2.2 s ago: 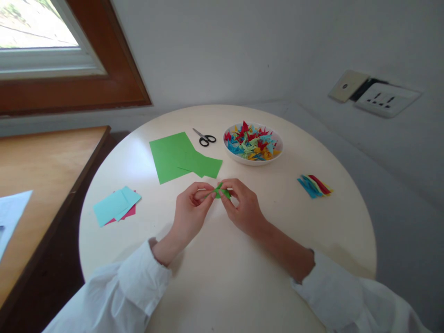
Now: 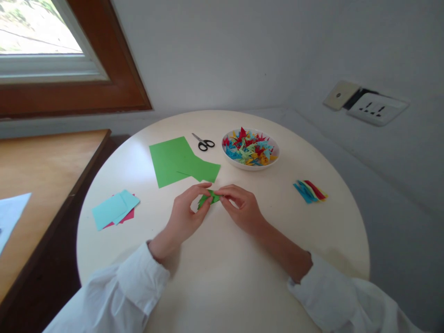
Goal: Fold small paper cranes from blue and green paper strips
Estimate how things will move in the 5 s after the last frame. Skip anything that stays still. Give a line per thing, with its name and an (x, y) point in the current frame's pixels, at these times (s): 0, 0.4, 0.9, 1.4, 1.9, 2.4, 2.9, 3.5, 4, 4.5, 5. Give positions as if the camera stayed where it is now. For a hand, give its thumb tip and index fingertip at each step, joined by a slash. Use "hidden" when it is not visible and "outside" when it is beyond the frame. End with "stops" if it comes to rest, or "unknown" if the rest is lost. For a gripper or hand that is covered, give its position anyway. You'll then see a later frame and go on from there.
right hand: (221, 198)/(212, 196) (218, 199)/(214, 198) (216, 200)/(217, 200) (216, 202)/(218, 203) (217, 202)/(219, 204) (218, 203)/(220, 205) (218, 200)/(221, 203) (217, 199)/(224, 196) (220, 195)/(223, 195) (218, 196)/(223, 196) (217, 199)/(218, 191)

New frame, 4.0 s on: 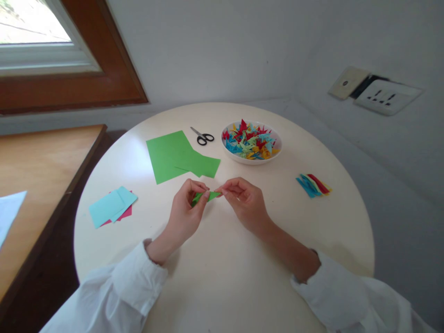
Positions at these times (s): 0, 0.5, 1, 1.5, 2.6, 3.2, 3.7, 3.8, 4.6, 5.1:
small green paper crane: (208, 196) (207, 196) (206, 198) (211, 191) (213, 188) (214, 191) (214, 190) (213, 191) (211, 184) (219, 189)
left hand: (213, 191)/(203, 196) (214, 193)/(205, 196) (214, 194)/(206, 196) (207, 193)/(206, 193) (213, 191)/(207, 189) (215, 196)/(208, 185) (215, 196)/(209, 183) (216, 196)/(209, 183) (215, 193)/(207, 181) (214, 201)/(213, 183)
right hand: (219, 190)/(223, 191) (217, 192)/(222, 191) (216, 195)/(217, 187) (221, 190)/(222, 186) (219, 191)/(218, 189) (218, 193)/(212, 193) (218, 193)/(209, 195) (217, 193)/(208, 195) (221, 194)/(204, 191) (216, 191)/(223, 171)

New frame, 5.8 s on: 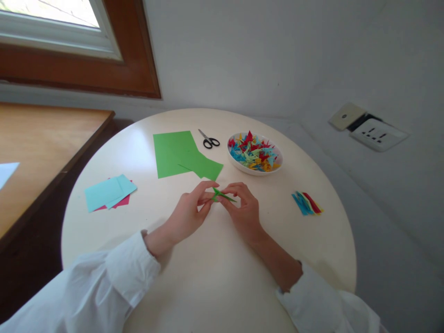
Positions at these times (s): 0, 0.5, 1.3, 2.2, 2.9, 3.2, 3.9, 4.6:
small green paper crane: (220, 194) (215, 193) (219, 195) (220, 193) (222, 197) (225, 200) (229, 199) (229, 200)
left hand: (213, 202)/(218, 188) (211, 197)/(213, 190) (210, 192)/(212, 187) (212, 192)/(212, 198) (215, 197)/(217, 199) (218, 199)/(219, 202) (220, 199)/(216, 200) (211, 196)/(212, 199)
right hand: (218, 195)/(221, 194) (219, 196)/(219, 200) (225, 191)/(228, 203) (223, 194)/(235, 179) (217, 202)/(225, 199) (217, 201)/(227, 203) (223, 195)/(224, 199) (221, 193)/(222, 197)

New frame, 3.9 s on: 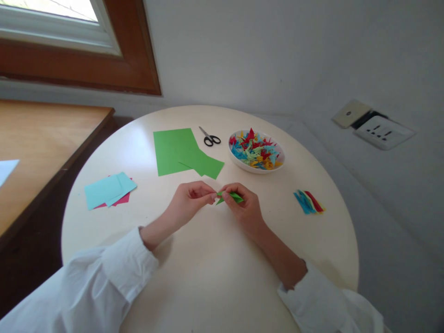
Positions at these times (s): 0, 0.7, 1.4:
left hand: (220, 197)/(216, 198) (211, 193)/(212, 197) (220, 190)/(214, 188)

